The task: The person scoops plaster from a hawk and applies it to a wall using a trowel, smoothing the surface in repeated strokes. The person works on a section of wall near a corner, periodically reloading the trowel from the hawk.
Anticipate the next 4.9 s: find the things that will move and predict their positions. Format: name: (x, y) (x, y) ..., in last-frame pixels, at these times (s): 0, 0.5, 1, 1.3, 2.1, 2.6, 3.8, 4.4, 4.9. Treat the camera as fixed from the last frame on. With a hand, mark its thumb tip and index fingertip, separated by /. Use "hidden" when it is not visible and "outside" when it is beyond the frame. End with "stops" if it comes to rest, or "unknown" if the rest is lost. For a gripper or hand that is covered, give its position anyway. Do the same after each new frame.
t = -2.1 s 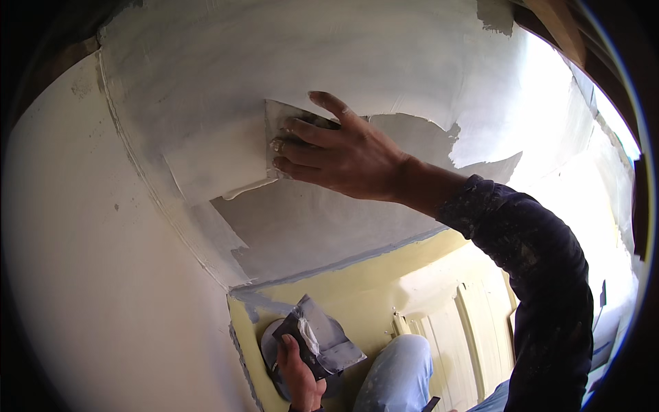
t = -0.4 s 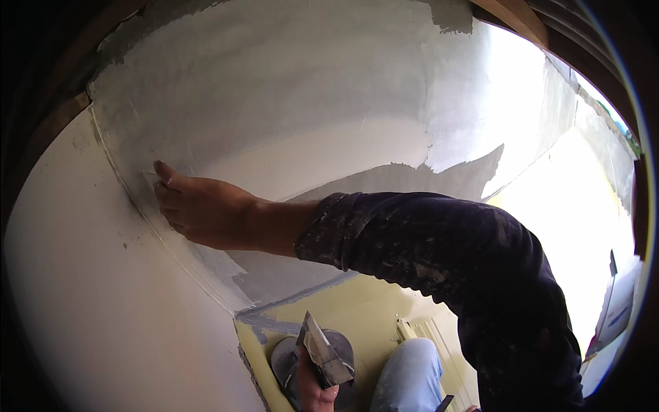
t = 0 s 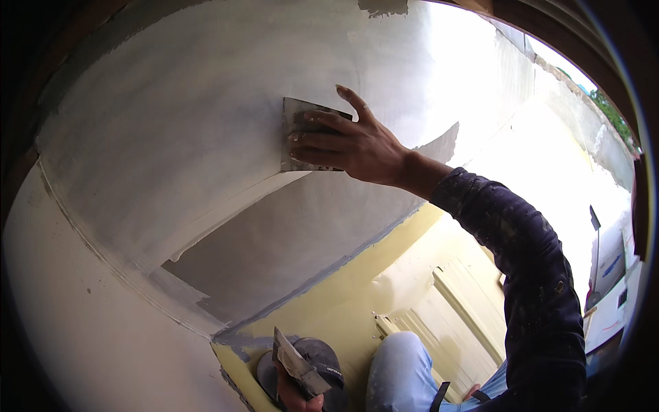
small steel plastering scraper (trowel): (307, 132) (390, 183) (311, 309) (172, 275) (365, 160) (373, 238) (269, 173) (400, 218) (376, 319)
wide steel plaster blade (hawk): (298, 366) (306, 362) (298, 366) (306, 362) (309, 365) (323, 362) (305, 369) (320, 365) (336, 364)
left hand: (294, 366)/(286, 350) (321, 371)/(292, 353) (276, 367)/(289, 354) (280, 363)/(294, 347) (295, 370)/(303, 354) (307, 361)/(308, 356) (286, 378)/(293, 363) (299, 367)/(308, 353) (297, 365)/(312, 349)
right hand: (322, 159)/(296, 157) (398, 206)/(384, 188) (333, 324)/(301, 328) (213, 298)/(186, 292) (378, 179)/(351, 176) (384, 258)/(368, 240) (288, 195)/(261, 199) (408, 233)/(392, 214) (387, 331)/(368, 317)

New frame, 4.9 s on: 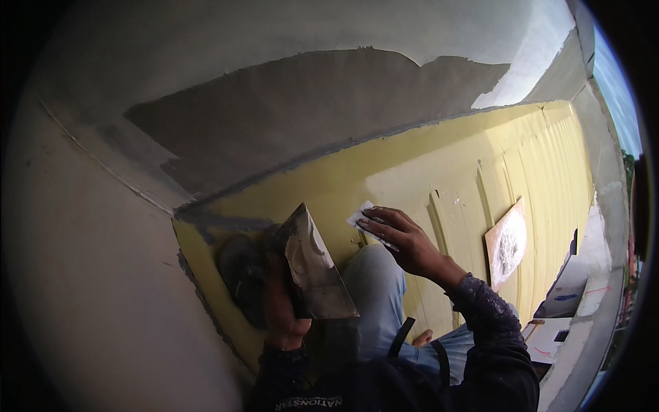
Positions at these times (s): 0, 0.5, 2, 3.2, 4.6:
small steel plastering scraper (trowel): (371, 224) (338, 275) (360, 282) (282, 200) (323, 55)
wide steel plaster blade (hawk): (312, 266) (258, 272) (318, 272) (277, 261) (307, 262)
left hand: (267, 259)/(287, 241) (225, 306)/(233, 278) (296, 267)/(319, 254) (254, 256)/(255, 246) (279, 259)/(283, 251)
right hand: (379, 241)/(363, 218) (352, 274)/(350, 258) (366, 305)/(345, 314) (287, 217)/(273, 195) (330, 82)/(298, 79)

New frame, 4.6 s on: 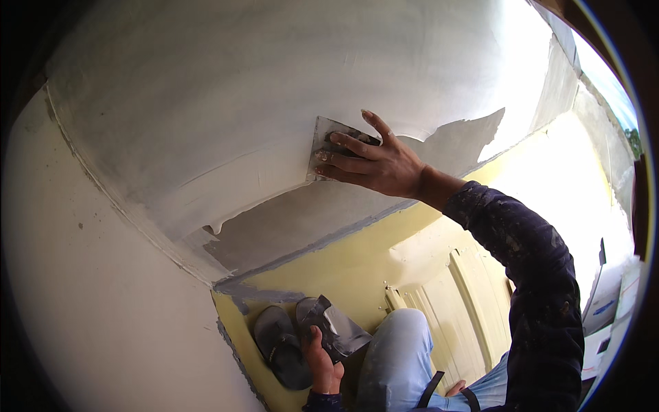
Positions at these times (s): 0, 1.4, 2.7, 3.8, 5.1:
small steel plastering scraper (trowel): (338, 148) (208, 235) (422, 191) (219, 215) (363, 306)
wide steel plaster blade (hawk): (338, 330) (322, 325) (333, 326) (321, 328) (338, 332)
left hand: (312, 327)/(315, 320) (299, 325)/(314, 312) (310, 323)/(324, 313) (301, 325)/(310, 317) (321, 334)/(336, 326)
right hand: (346, 171)/(319, 173) (248, 264)/(214, 259) (424, 211)/(414, 190) (254, 236)/(237, 224) (379, 324)/(352, 321)

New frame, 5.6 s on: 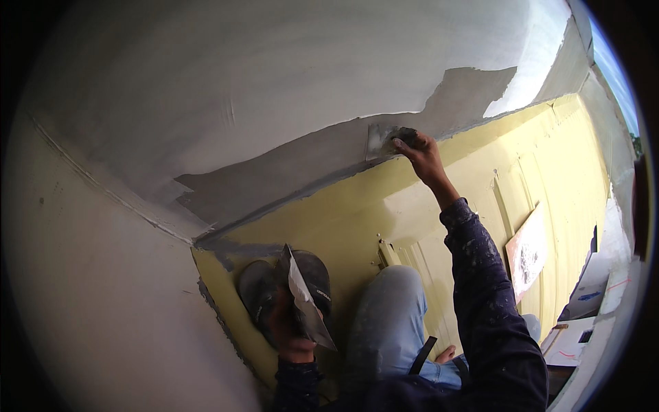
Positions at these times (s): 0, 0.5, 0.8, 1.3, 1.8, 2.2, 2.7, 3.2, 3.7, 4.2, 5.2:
small steel plastering scraper (trowel): (387, 141) (335, 153) (231, 204) (360, 181) (279, 151) (261, 121) (339, 136) (382, 101) (132, 164) (322, 65) (322, 275)
wide steel plaster blade (hawk): (305, 299) (321, 300) (325, 305) (310, 291) (299, 286) (297, 287) (296, 285) (298, 285) (309, 283) (314, 287) (303, 293)
left hand: (272, 295)/(284, 288) (275, 299)/(290, 285) (282, 298)/(297, 279) (277, 290)/(292, 272) (268, 287)/(282, 267) (270, 286)/(283, 264) (266, 286)/(278, 263) (268, 287)/(281, 265) (282, 284)/(295, 265) (285, 287)/(297, 269) (287, 292)/(301, 287)
right hand: (395, 141)/(394, 139) (345, 157)/(344, 153) (250, 204)/(253, 197) (356, 193)/(354, 177) (285, 173)/(256, 159) (271, 154)/(239, 134) (338, 156)/(333, 133) (376, 110)/(373, 102) (171, 166)/(151, 164) (336, 90)/(312, 83) (348, 291)/(310, 295)

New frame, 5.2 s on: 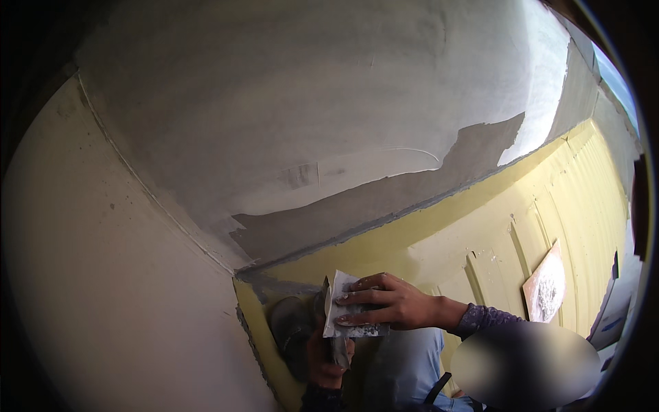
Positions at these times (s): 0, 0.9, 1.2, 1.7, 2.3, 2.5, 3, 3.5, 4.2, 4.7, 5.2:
small steel plastering scraper (trowel): (351, 306) (336, 167) (447, 157) (418, 252) (455, 183) (451, 146) (235, 217) (351, 329) (356, 314) (453, 189) (425, 180)
wide steel plaster blade (hawk): (332, 324) (332, 327) (329, 323) (346, 323) (334, 324) (359, 324) (362, 305) (337, 301) (321, 310) (288, 316) (296, 324)
left hand: (317, 323)/(331, 319) (314, 325)/(329, 325) (310, 320)/(326, 315) (325, 324)/(340, 315) (312, 325)/(328, 312) (339, 321)/(352, 313) (354, 341)/(361, 331) (324, 319)/(347, 307) (306, 325)/(299, 311) (262, 322)/(259, 307) (311, 346)/(265, 326)
right hand: (373, 322)/(341, 321) (354, 188)/(339, 182) (449, 174)/(433, 166) (424, 269)/(411, 253) (451, 199)/(452, 179) (438, 158)/(448, 140) (237, 238)/(235, 198) (374, 341)/(338, 350) (383, 337)/(350, 331) (449, 199)/(451, 182) (419, 194)/(425, 175)

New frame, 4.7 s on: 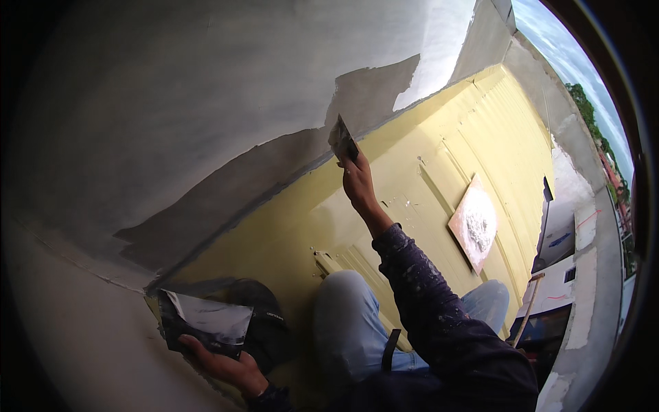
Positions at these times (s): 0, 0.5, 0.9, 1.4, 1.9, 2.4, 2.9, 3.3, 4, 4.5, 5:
small steel plastering scraper (trowel): (343, 142) (309, 140) (182, 222) (200, 267) (262, 276) (330, 121) (182, 209) (153, 258) (270, 286) (256, 307) (210, 265)
wide steel plaster blade (hawk): (204, 322) (210, 330) (193, 356) (209, 338) (232, 341) (219, 332) (218, 354) (211, 350) (239, 323) (218, 318) (174, 363)
left hand: (180, 338)/(176, 321) (234, 348)/(183, 342) (212, 378)/(157, 365) (190, 361)/(187, 333) (212, 341)/(219, 321) (250, 361)/(203, 324) (221, 388)/(216, 351) (201, 357)/(190, 336) (209, 328)/(219, 303) (215, 338)/(196, 326) (160, 383)/(146, 366)
right hand: (340, 154)/(339, 136) (304, 156)/(309, 135) (175, 250)/(186, 209) (218, 291)/(187, 267) (295, 293)/(258, 295) (325, 135)/(329, 118) (182, 239)/(185, 200) (172, 274)/(155, 245) (294, 303)/(255, 317) (296, 334)/(256, 344) (220, 262)/(207, 266)

